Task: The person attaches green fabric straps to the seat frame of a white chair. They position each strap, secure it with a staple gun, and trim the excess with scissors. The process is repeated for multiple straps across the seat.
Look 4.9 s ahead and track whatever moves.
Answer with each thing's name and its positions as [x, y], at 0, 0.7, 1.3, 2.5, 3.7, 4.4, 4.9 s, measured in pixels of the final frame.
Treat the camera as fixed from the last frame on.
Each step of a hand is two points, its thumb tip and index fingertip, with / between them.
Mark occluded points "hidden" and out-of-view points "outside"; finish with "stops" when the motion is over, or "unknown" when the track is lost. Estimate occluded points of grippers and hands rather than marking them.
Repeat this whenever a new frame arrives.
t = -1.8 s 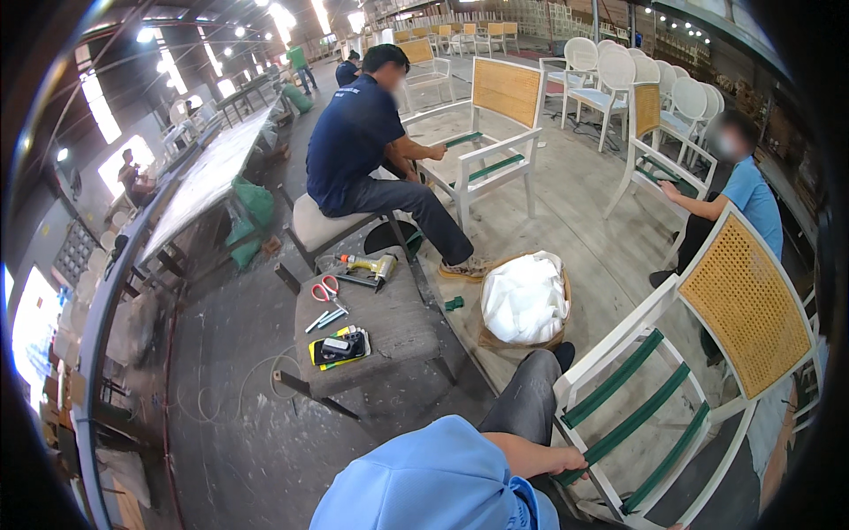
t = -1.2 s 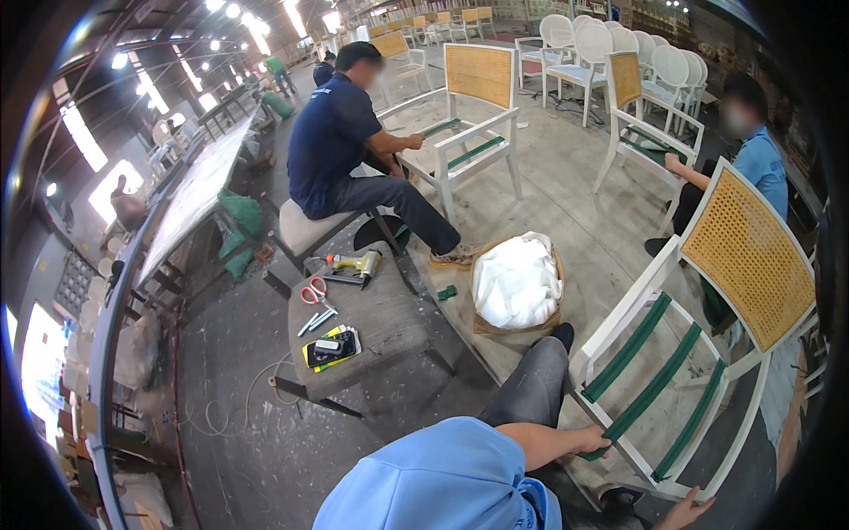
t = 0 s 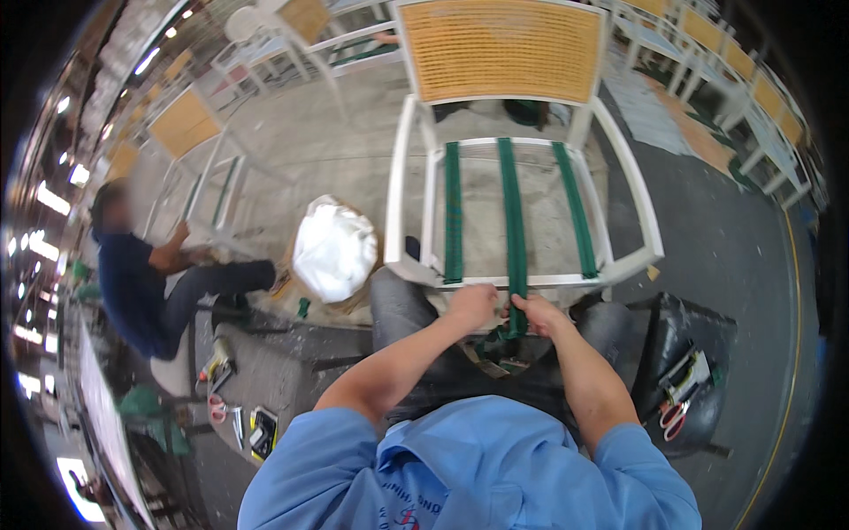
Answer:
green webbing strap: [513, 225] [518, 227] [517, 225] [513, 218] [494, 235] [495, 234] [486, 235]
left hand: [495, 304]/[493, 301] [530, 290]/[504, 284] [527, 301]/[501, 292] [526, 298]/[501, 291] [523, 303]/[508, 291] [522, 303]/[505, 292] [517, 310]/[498, 295]
right hand: [512, 294]/[505, 307] [518, 327]/[525, 339] [508, 329]/[513, 330] [533, 295]/[510, 301] [521, 309]/[515, 308] [523, 310]/[518, 310] [516, 310]/[513, 311]

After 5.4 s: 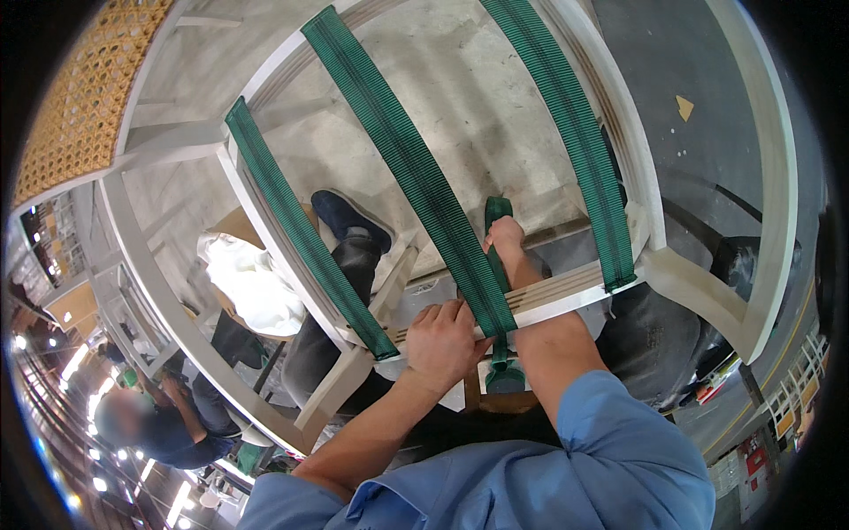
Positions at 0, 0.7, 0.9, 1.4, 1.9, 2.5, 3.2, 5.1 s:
green webbing strap: [409, 162] [401, 161] [396, 166] [388, 176] [420, 179] [425, 171] [451, 137] [466, 140]
gray pneumatic staple gun: [716, 375] [716, 375] [716, 375] [716, 375] [716, 375] [733, 336] [685, 418] [562, 402]
left hand: [487, 335]/[472, 312] [468, 301]/[472, 287] [490, 272]/[487, 285] [488, 248]/[500, 256] [494, 225]/[497, 235] [493, 215]/[496, 222] [511, 189]/[517, 197] [527, 191]/[540, 206]
right hand: [483, 235]/[490, 240] [489, 210]/[481, 212] [485, 210]/[480, 212] [460, 188]/[457, 203] [504, 283]/[510, 282] [735, 335]/[734, 344] [667, 424]/[689, 390] [527, 410]/[540, 389]

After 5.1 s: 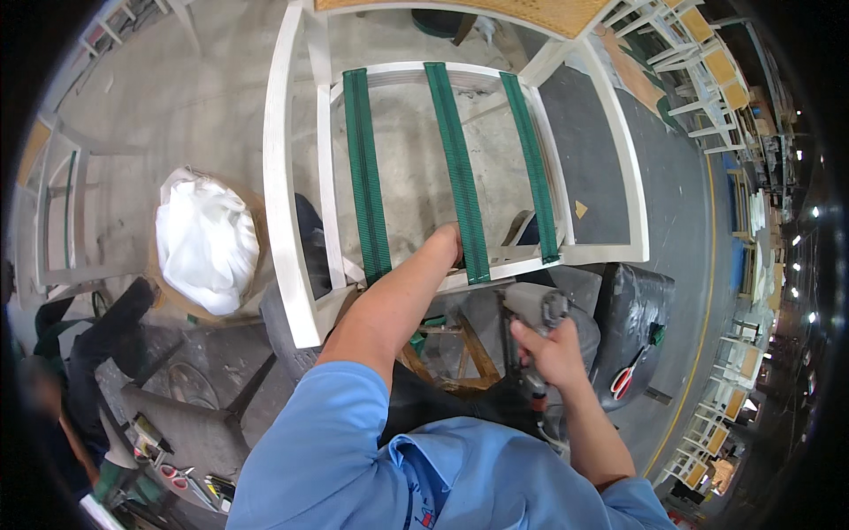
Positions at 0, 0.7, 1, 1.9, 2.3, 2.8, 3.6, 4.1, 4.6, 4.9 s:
green webbing strap: [459, 170] [462, 175] [450, 168] [456, 163] [456, 156] [458, 158] [460, 167] [473, 193] [468, 185] [464, 182]
gray pneumatic staple gun: [533, 325] [608, 391] [611, 403] [529, 299] [520, 295] [515, 301] [618, 337] [629, 379] [638, 340] hidden
left hand: [478, 221]/[484, 233] [451, 281]/[441, 280] [463, 288]/[443, 271] [470, 222]/[476, 231] [472, 222]/[478, 230] [473, 219]/[480, 230] [476, 246]/[470, 239] [436, 321]/[432, 290] [443, 336]/[444, 327] [463, 327]/[460, 317]
right hand: [511, 327]/[515, 316] [585, 376]/[582, 367] [589, 386]/[587, 373] [506, 287]/[510, 293] [498, 286]/[504, 288] [488, 289]/[498, 288] [635, 327]/[622, 327] [653, 363]/[638, 363] [654, 316]/[643, 311] [636, 340]/[627, 342]

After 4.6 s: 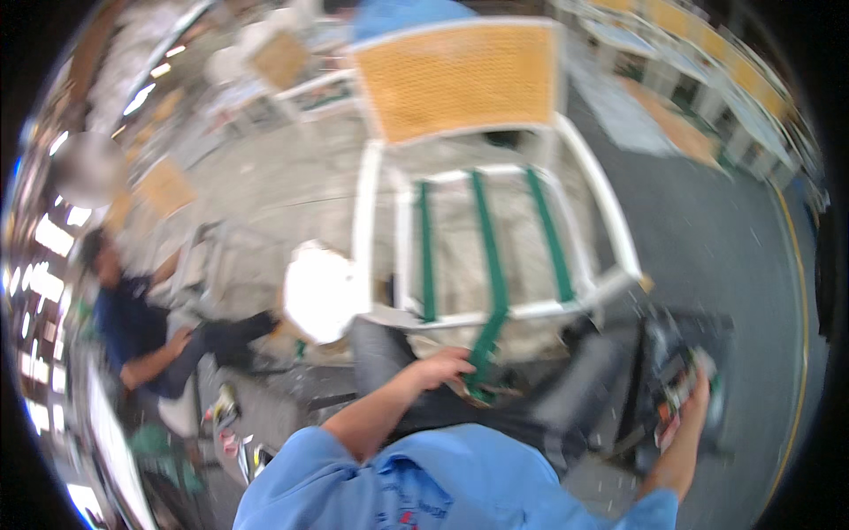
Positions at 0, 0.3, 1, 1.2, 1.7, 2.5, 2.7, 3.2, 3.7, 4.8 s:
red and white scissors: hidden hidden hidden hidden [587, 346] [578, 336] [565, 326] [535, 319] [525, 320] [684, 422]
left hand: [476, 368]/[482, 366] [491, 360]/[494, 358] [510, 310]/[516, 324] [508, 310]/[512, 318] [494, 330]/[502, 340] [511, 346]/[497, 335] [513, 340]/[514, 341] [481, 291]/[484, 296] [488, 293]/[493, 299] [480, 344]/[479, 335]
right hand: [699, 359]/[688, 358] [684, 391]/[679, 397] [687, 372]/[698, 367] [670, 364]/[680, 349] [577, 350]/[587, 326] [570, 352]/[584, 323] [564, 342]/[572, 315] [543, 332]/[535, 310] [530, 327]/[522, 311] [674, 424]/[683, 425]

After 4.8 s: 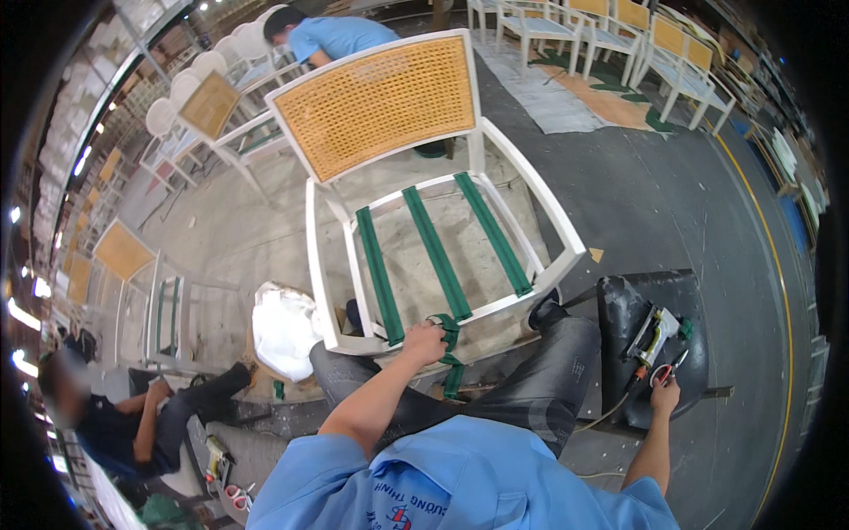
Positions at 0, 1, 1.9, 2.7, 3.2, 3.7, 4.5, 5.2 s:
long green webbing strap: [450, 344] [420, 322] [413, 327] [416, 344] [416, 339] [419, 341] [410, 303] [419, 291]
left hand: [445, 347]/[443, 339] [415, 312]/[416, 311] [417, 330]/[418, 331] [405, 311]/[406, 319] [402, 307]/[406, 314] [410, 315]/[398, 300] [395, 256]/[391, 254] [397, 243]/[386, 226]
right hand: [657, 377]/[667, 375] [559, 313]/[559, 301] [416, 306]/[417, 305] [412, 311]/[415, 305] [412, 311]/[410, 301] [414, 306]/[410, 302] [404, 248]/[403, 245] [391, 217]/[392, 216]

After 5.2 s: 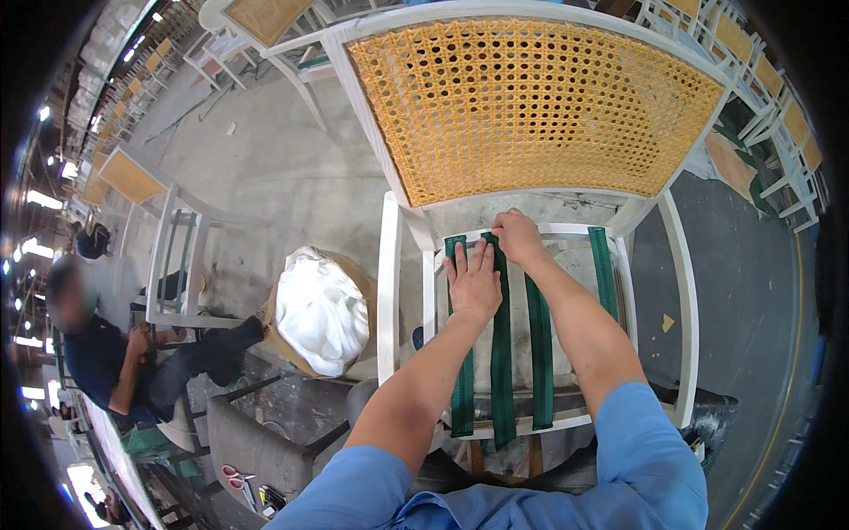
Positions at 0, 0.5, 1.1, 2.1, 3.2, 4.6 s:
long green webbing strap: [501, 344] [501, 344] [500, 352] [503, 345] [505, 365] [511, 362]
gray pneumatic staple gun: [695, 447] [695, 447] [681, 462] [726, 464] [528, 248] [520, 250]
right hand: [495, 230]/[496, 228] [498, 224]/[501, 219] [688, 457]/[688, 459] [739, 458]/[739, 458] [498, 232]/[504, 237] [488, 239]/[497, 246]

